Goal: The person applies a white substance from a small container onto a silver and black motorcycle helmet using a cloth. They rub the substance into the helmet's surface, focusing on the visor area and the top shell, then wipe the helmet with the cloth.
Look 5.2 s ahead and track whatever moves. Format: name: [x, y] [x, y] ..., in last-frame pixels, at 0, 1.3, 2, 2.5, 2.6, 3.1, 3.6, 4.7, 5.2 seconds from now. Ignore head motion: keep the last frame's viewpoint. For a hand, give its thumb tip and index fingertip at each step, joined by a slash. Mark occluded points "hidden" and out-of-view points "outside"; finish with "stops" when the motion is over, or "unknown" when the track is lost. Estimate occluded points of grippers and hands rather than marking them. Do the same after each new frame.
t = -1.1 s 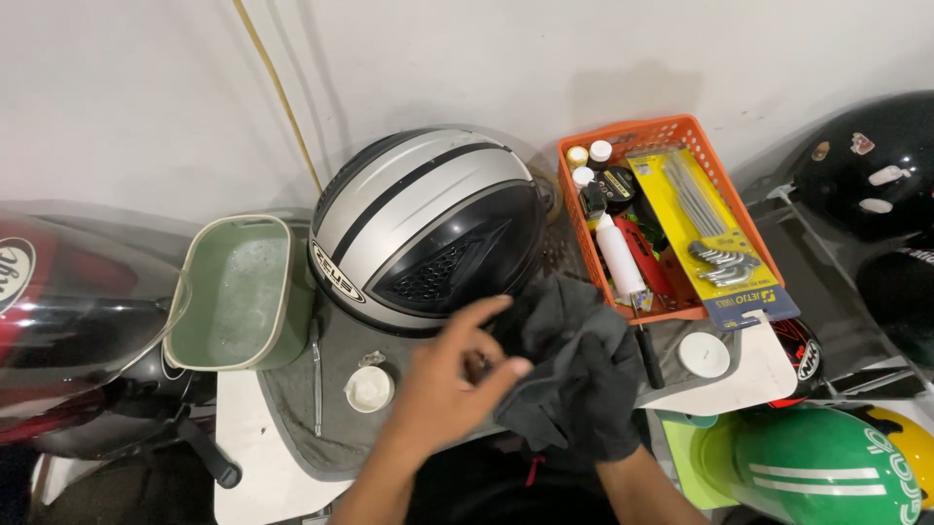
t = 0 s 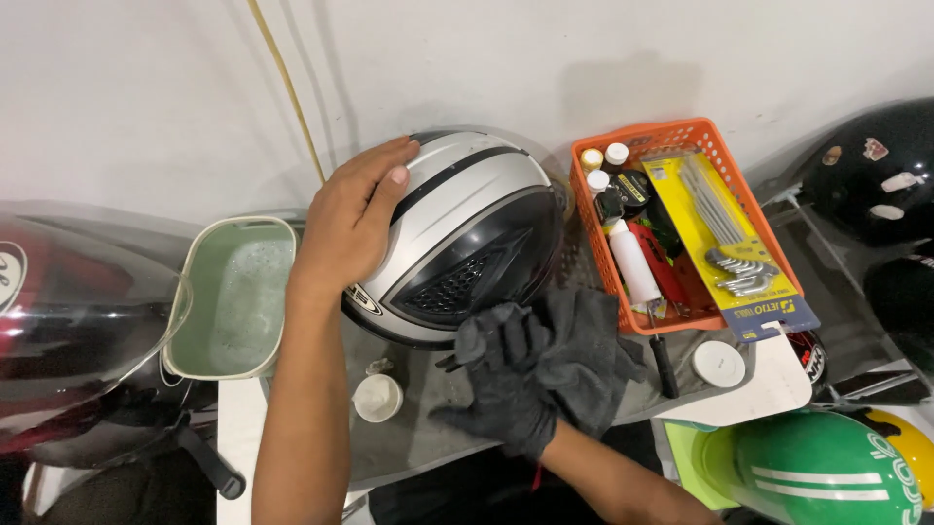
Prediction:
dark grey cloth: [562, 347] [573, 337] [576, 287] [568, 291] [569, 291] [536, 353] [553, 354] [573, 322] [569, 326]
right hand: [432, 411]/[463, 328] [512, 279]/[545, 203] [493, 287]/[534, 199] [483, 263]/[529, 193] [454, 307]/[508, 202] [396, 409]/[405, 353] [417, 428]/[443, 342] [469, 372]/[499, 258] [470, 387]/[496, 306]

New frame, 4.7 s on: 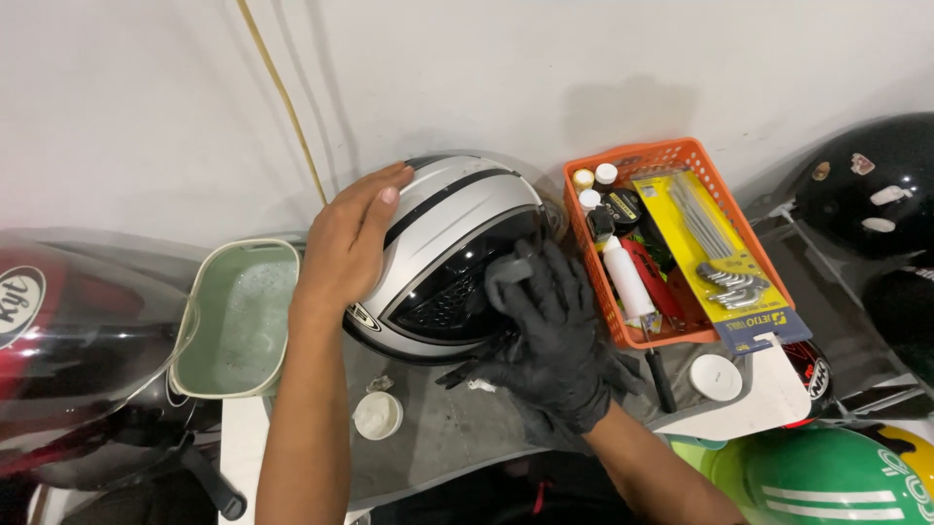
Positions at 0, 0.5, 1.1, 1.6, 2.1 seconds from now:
dark grey cloth: [562, 335] [559, 340] [527, 323] [516, 346] [505, 336]
left hand: [386, 182]/[413, 170] [389, 188]/[416, 172] [371, 182]/[409, 172] [332, 176]/[401, 178] [300, 178]/[401, 181]
right hand: [462, 386]/[490, 275] [464, 400]/[488, 321] [419, 380]/[450, 272] [388, 438]/[385, 327] [397, 405]/[397, 304]

